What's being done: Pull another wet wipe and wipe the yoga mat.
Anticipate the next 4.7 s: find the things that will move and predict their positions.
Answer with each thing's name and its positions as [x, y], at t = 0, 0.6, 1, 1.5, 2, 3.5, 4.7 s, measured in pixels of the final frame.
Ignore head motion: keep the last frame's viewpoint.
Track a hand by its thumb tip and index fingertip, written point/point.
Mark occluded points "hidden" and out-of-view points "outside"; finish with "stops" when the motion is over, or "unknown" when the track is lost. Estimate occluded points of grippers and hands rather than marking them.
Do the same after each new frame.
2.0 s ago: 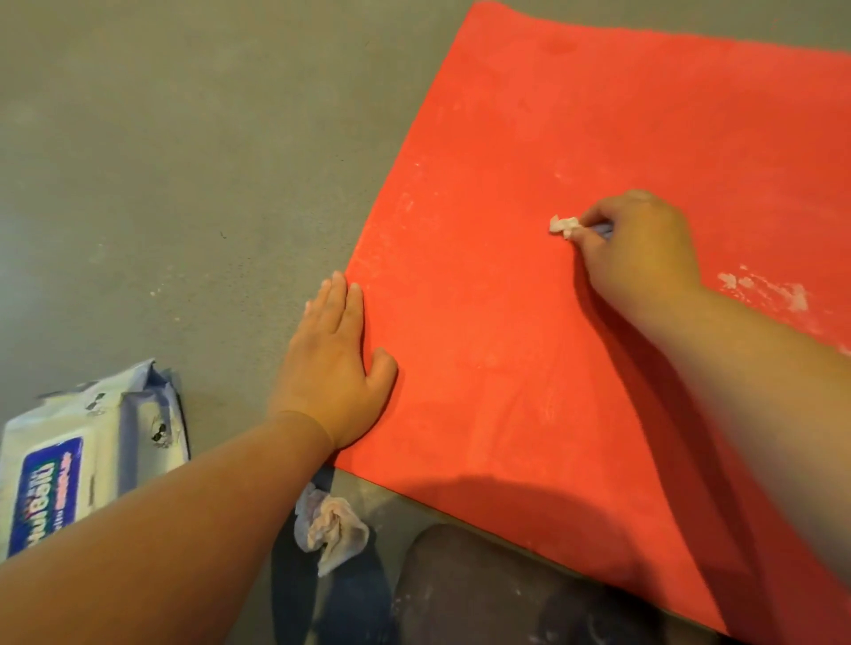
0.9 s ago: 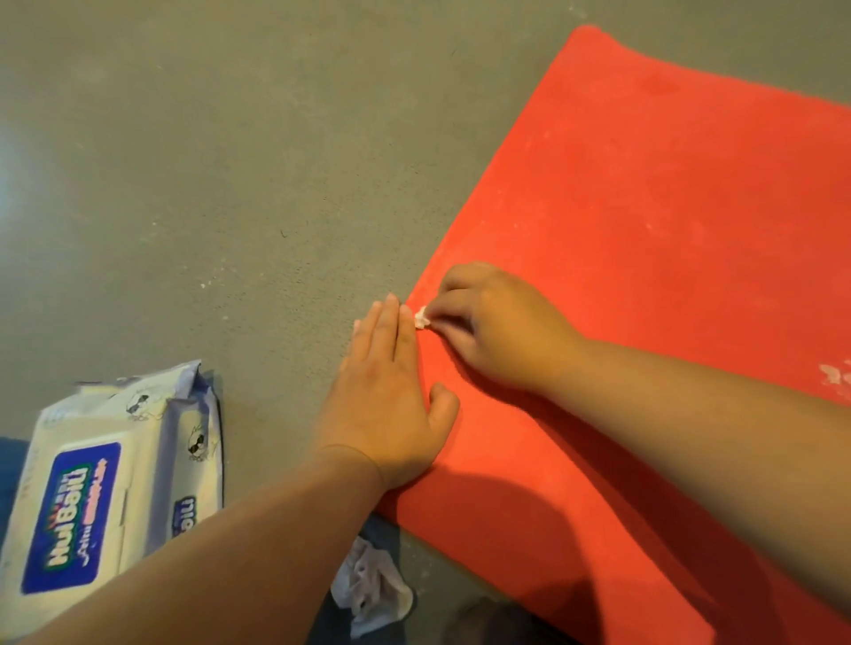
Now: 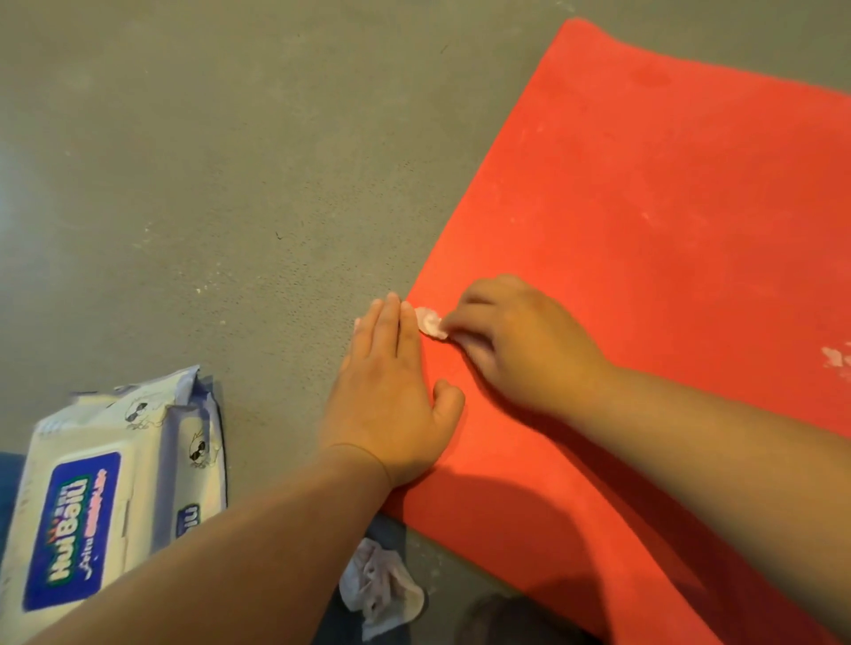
crumpled white wet wipe: [432, 323] [579, 240] [573, 315] [693, 389] [739, 436] [636, 312] [507, 232]
left hand: [447, 378]/[404, 299] [446, 376]/[405, 295] [454, 381]/[460, 311] [507, 397]/[457, 313] [504, 391]/[458, 309] [478, 312]/[453, 263] [475, 296]/[449, 256]
right hand: [447, 329]/[441, 330] [599, 238]/[594, 229] [606, 317]/[592, 307] [720, 403]/[699, 386] [769, 454]/[750, 429] [661, 321]/[657, 322] [523, 221]/[514, 223]

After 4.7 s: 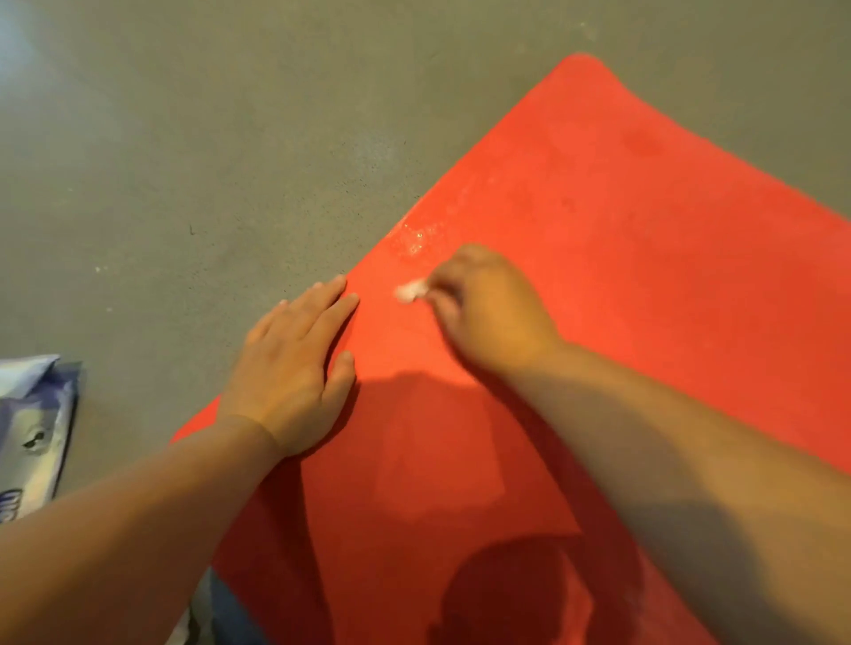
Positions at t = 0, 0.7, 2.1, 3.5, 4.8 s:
crumpled white wet wipe: [414, 290] [366, 259] [531, 398] [582, 288] [526, 245]
left hand: [349, 354]/[351, 297] [349, 356]/[353, 305] [432, 327]/[400, 259] [445, 312]/[433, 259] [454, 256]/[437, 210]
right hand: [431, 284]/[427, 281] [381, 269]/[374, 268] [545, 400]/[541, 407] [608, 302]/[593, 297] [541, 234]/[530, 226]

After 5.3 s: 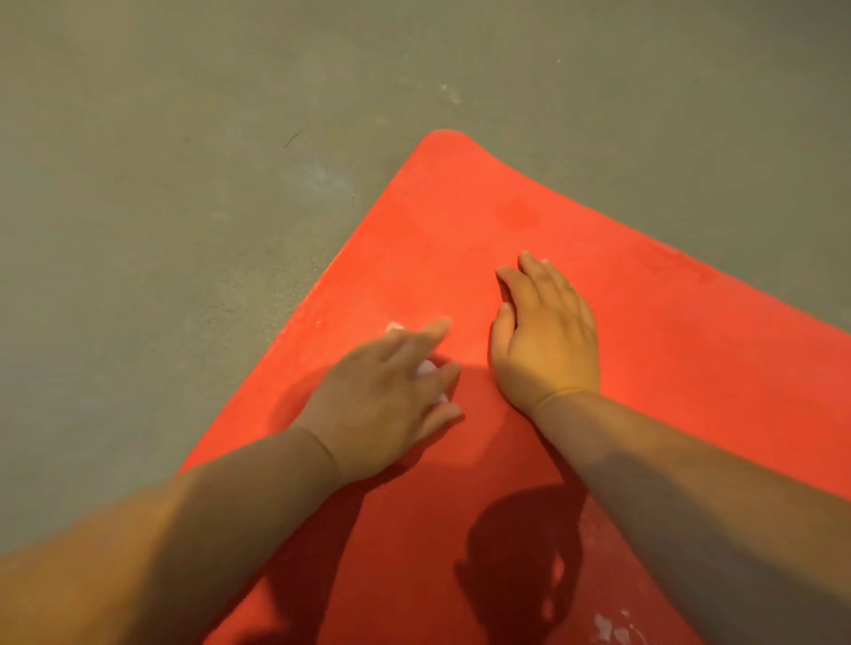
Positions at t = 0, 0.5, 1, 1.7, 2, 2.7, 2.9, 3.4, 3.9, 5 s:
crumpled white wet wipe: [424, 366] [379, 339] [388, 314] [416, 251] [397, 238] [417, 163] [390, 185] [432, 176] [469, 195] [530, 200]
left hand: [454, 397]/[450, 361] [368, 344]/[375, 343] [361, 321]/[387, 316] [365, 306]/[342, 249] [359, 303]/[344, 251] [354, 298]/[342, 250] [354, 297]/[342, 249] [351, 298]/[343, 245] [352, 298]/[344, 242] [374, 310]/[388, 265]
right hand: [506, 309]/[506, 270] [505, 310]/[507, 270] [506, 311]/[507, 272] [506, 312]/[505, 273] [396, 262]/[393, 236] [426, 161]/[420, 168] [394, 185]/[387, 189] [438, 179]/[430, 179] [483, 191]/[469, 186] [545, 204]/[528, 197]

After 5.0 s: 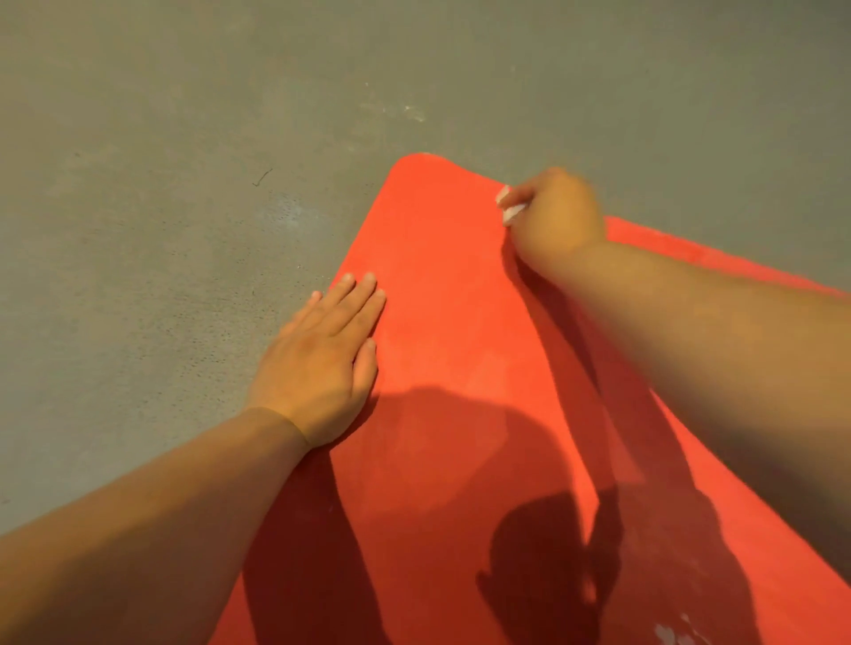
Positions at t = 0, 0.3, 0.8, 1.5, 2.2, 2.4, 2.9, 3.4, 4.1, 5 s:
crumpled white wet wipe: [509, 206] [509, 228] [566, 216] [571, 271] [618, 257] [543, 369] [496, 429] [497, 407] [572, 564] outside
left hand: [370, 339]/[378, 290] [369, 337]/[373, 297] [424, 363]/[379, 296] [427, 360]/[388, 295] [420, 359]/[384, 298] [417, 356]/[385, 294] [399, 369]/[395, 316] [398, 396]/[400, 339] [389, 409]/[397, 350] outside
right hand: [524, 208]/[506, 204] [517, 225]/[504, 222] [582, 215]/[564, 220] [582, 277]/[563, 276] [635, 254]/[612, 259] [570, 392]/[536, 366] [520, 446]/[483, 416] [518, 429]/[490, 404] [599, 588]/[554, 553] outside

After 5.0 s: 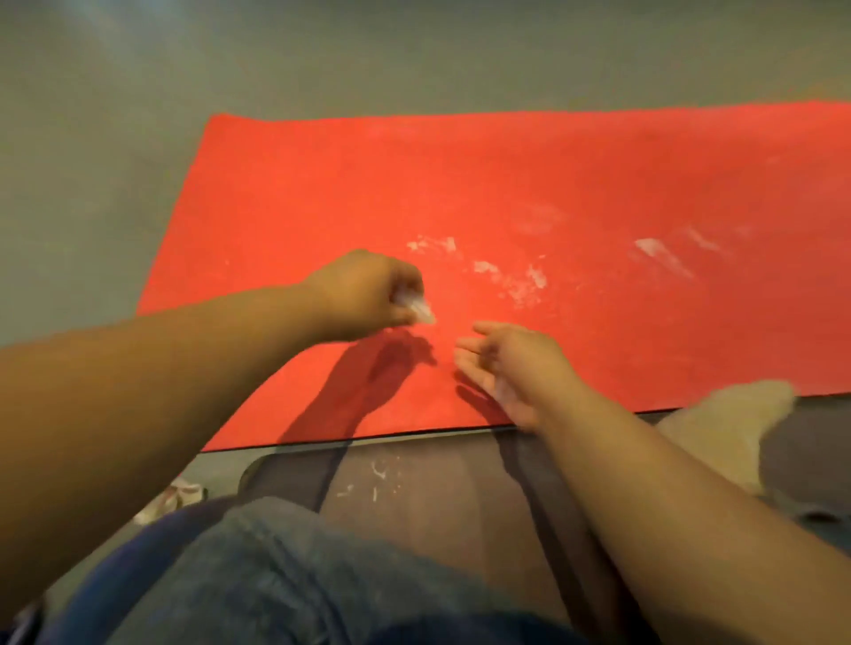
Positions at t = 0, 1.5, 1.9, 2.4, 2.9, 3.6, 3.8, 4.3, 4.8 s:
crumpled white wet wipe: [415, 306] [253, 315] [408, 373] [402, 415] [384, 432] [426, 432] [476, 398] [484, 400] [485, 399]
left hand: [417, 319]/[414, 304] [247, 317]/[256, 318] [405, 379]/[397, 380] [395, 414]/[399, 426] [373, 435]/[377, 441] [435, 431]/[425, 430] [486, 390]/[482, 385] [486, 392]/[480, 385] [480, 397]/[475, 391]
right hand: [476, 350]/[466, 328] [425, 356]/[408, 357] [502, 389]/[487, 375] [522, 402]/[524, 376] [522, 404]/[521, 380] [534, 417]/[523, 385] [534, 416]/[523, 386] [532, 416]/[525, 379] [550, 400]/[539, 369]

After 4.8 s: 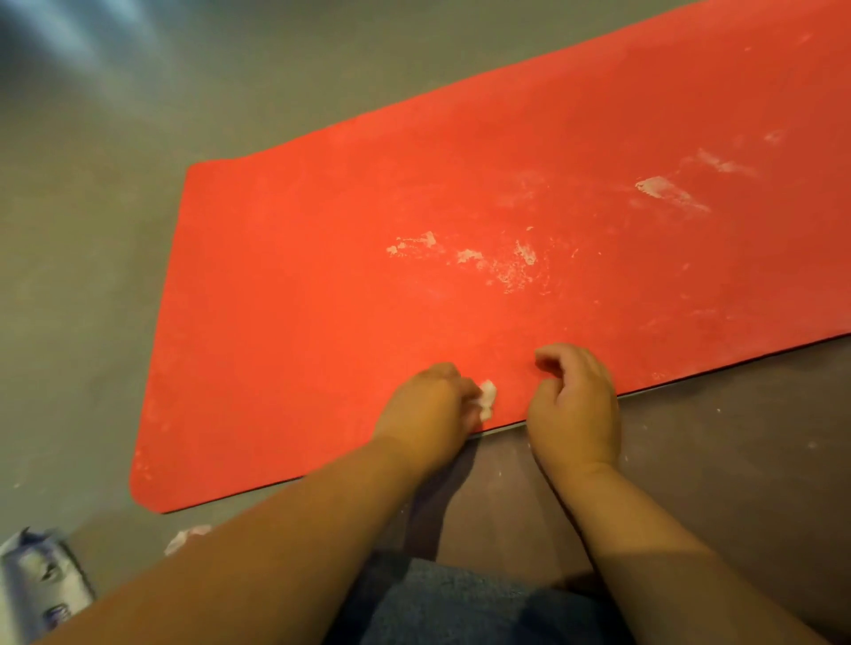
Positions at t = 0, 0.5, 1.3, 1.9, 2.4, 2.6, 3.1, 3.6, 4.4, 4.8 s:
crumpled white wet wipe: [484, 399] [494, 391] [374, 338] [426, 359] [402, 340] [551, 407] [566, 332] [529, 358] [522, 389] [539, 347]
left hand: [478, 399]/[474, 392] [489, 394]/[491, 375] [368, 339]/[366, 345] [420, 355]/[412, 360] [398, 343]/[390, 349] [547, 407]/[534, 408] [555, 330]/[551, 308] [463, 414]/[445, 334] [426, 428]/[437, 331] [369, 386]/[342, 341]
right hand: [553, 389]/[536, 357] [552, 367]/[537, 344] [580, 376]/[545, 339] [615, 363]/[603, 333] [613, 365]/[603, 336] [614, 365]/[604, 336] [615, 363]/[602, 336] [519, 379]/[520, 378] [527, 408]/[522, 402] [541, 354]/[533, 351]

